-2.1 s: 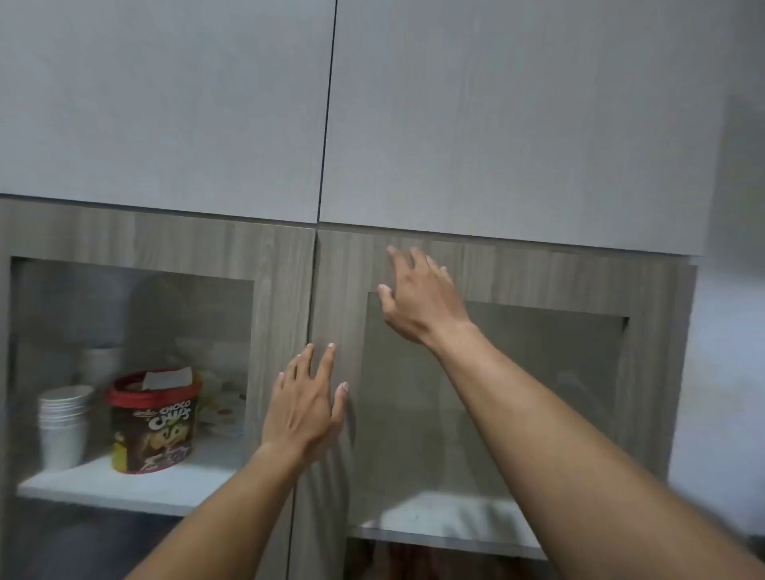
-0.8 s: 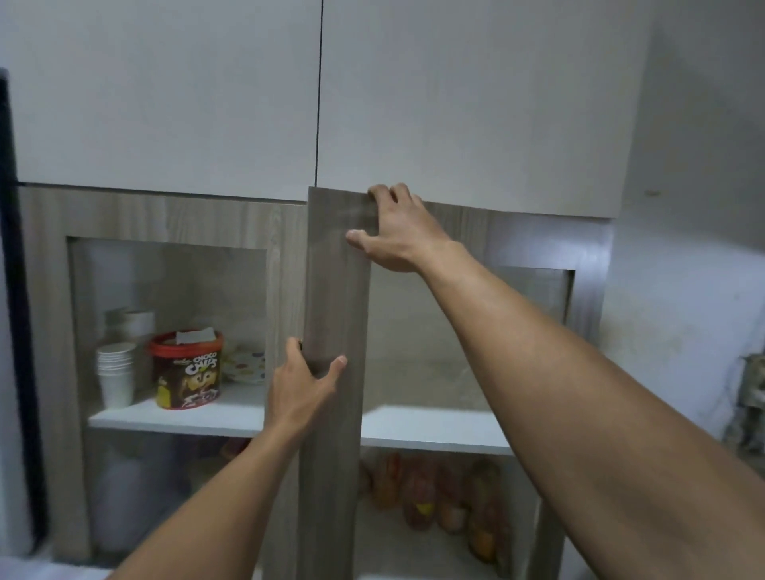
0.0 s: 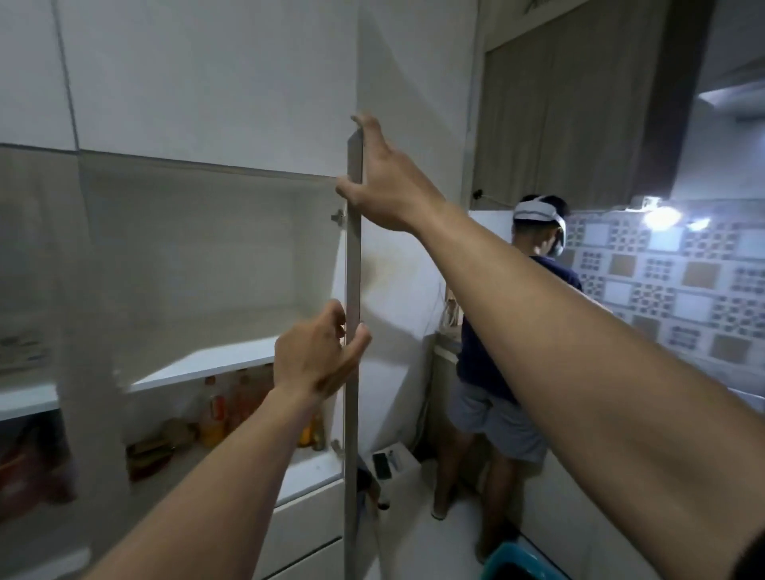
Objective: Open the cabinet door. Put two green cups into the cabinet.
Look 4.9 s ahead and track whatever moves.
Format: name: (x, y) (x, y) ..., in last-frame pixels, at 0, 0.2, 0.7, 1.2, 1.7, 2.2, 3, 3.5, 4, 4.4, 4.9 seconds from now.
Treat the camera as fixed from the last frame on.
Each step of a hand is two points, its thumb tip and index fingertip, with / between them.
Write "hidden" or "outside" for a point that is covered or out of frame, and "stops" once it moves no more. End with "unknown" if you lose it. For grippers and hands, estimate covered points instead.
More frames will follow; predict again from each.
wood-framed glass cabinet door: (353, 407) (381, 393) (420, 381) (429, 368) (444, 368) (409, 331) stops
left hand: (365, 319)/(345, 322) (450, 318)/(410, 260) (553, 307)/(513, 249) (572, 295)/(531, 250) (519, 275)/(499, 247) (302, 280)/(282, 251) outside outside outside outside outside
right hand: (342, 180)/(354, 119) (432, 184)/(435, 136) (554, 206)/(560, 156) (574, 216)/(578, 169) (538, 212)/(528, 175) (337, 251)/(333, 218) outside outside outside outside outside

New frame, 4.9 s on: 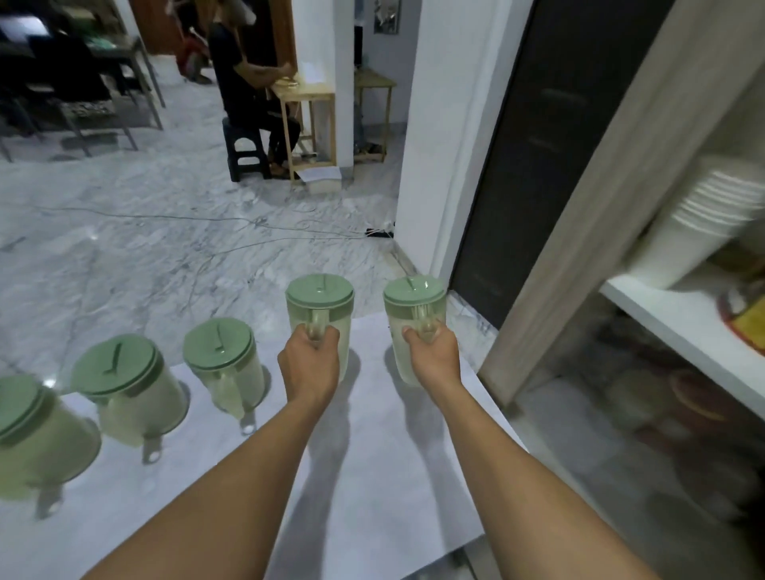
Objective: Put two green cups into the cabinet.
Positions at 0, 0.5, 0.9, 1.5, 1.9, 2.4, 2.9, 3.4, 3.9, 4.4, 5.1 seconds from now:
translucent green lidded cup: (415, 325) (528, 384) hidden hidden hidden hidden hidden hidden hidden hidden hidden
right hand: (408, 326)/(413, 327) (529, 373)/(537, 374) unknown

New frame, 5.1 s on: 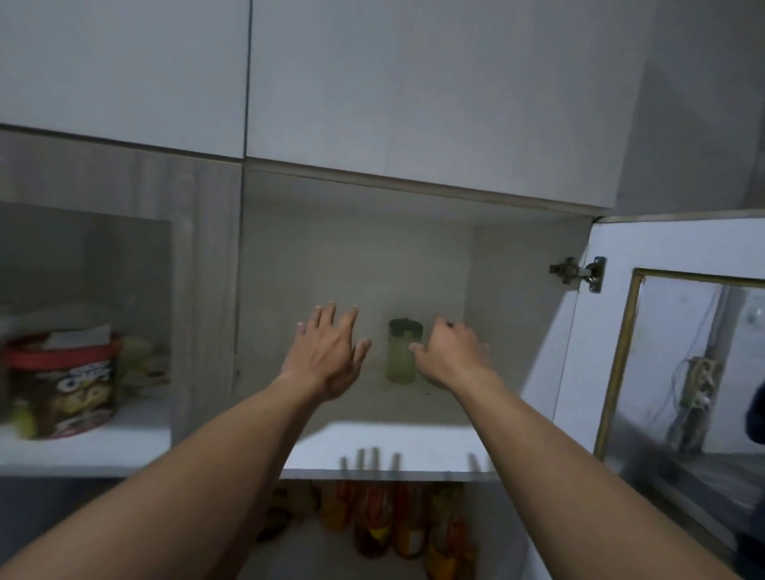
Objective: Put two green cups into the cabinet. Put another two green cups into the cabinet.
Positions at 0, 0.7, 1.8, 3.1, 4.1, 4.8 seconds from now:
translucent green lidded cup: hidden hidden hidden hidden outside (303, 508)
left hand: (368, 334)/(351, 302) outside unknown
right hand: (414, 344)/(438, 331) outside/(40, 354) unknown

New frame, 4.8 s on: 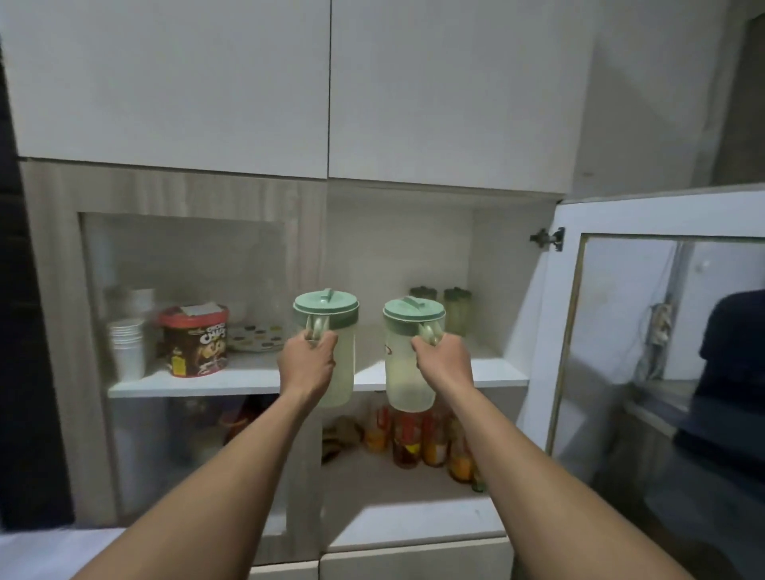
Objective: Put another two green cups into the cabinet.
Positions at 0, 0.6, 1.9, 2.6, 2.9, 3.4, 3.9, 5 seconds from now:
translucent green lidded cup: (412, 355) (454, 337) (403, 315) (397, 311) stops
translucent green lidded cup: (327, 347) (392, 323) (367, 311) stops
left hand: (330, 335)/(336, 352) (397, 312)/(399, 325) (375, 298)/(374, 306) (377, 302)/(366, 308) (383, 307)/(361, 302) (401, 291)/(386, 273) (376, 275)/(367, 260) unknown
right hand: (416, 340)/(417, 352) (458, 328)/(457, 336) (404, 308)/(408, 311) (394, 300)/(399, 306) (396, 302)/(411, 298) (418, 290)/(425, 288) (396, 276)/(406, 267) outside

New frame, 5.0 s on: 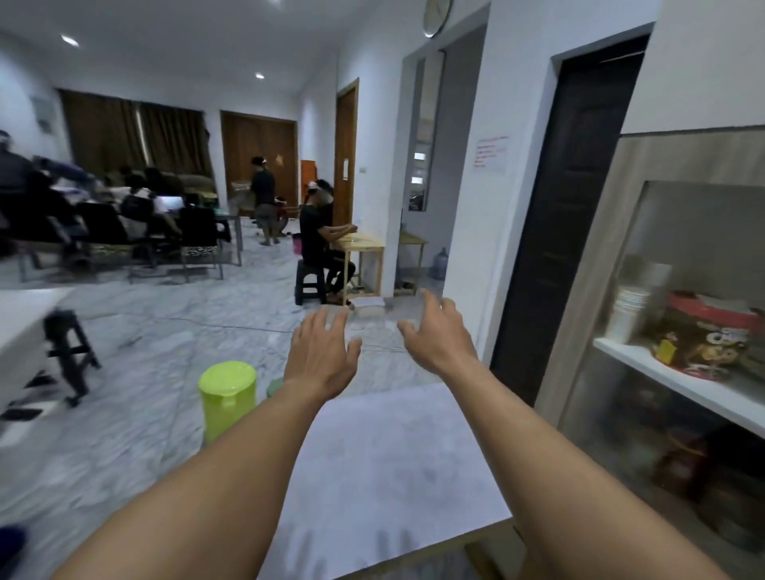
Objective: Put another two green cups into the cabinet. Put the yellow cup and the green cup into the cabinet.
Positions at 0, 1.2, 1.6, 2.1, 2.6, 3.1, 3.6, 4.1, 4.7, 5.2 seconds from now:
translucent green lidded cup: (275, 387) (281, 401) (291, 393) (335, 339) (470, 326) outside outside outside outside outside
large yellow lidded cup: (228, 398) (225, 395) (231, 398) (271, 326) (397, 302) (659, 325) outside outside outside outside
left hand: (356, 335)/(341, 307) (238, 402)/(234, 411) (234, 380)/(238, 394) (277, 316)/(272, 329) (409, 278)/(401, 295) (679, 277)/(664, 307) outside outside outside outside
right hand: (403, 318)/(424, 290) (275, 422)/(284, 425) (288, 403)/(293, 409) (338, 344)/(341, 350) (484, 324)/(482, 331) outside outside outside outside outside

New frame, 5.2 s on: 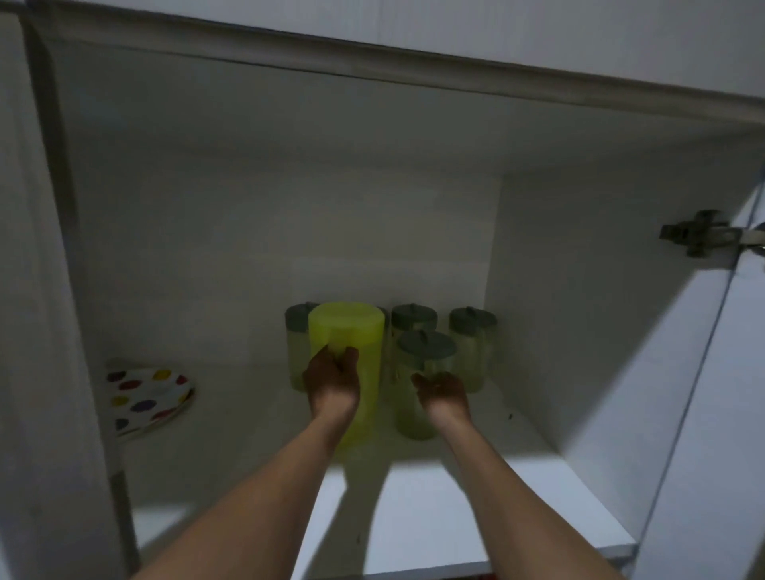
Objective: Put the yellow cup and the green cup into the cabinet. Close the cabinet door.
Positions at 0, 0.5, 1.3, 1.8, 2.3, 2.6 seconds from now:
left hand: (346, 348)/(339, 365) (356, 343)/(307, 342) (691, 416)/(651, 355) unknown
right hand: (409, 381)/(419, 390) (401, 376)/(438, 372) outside unknown

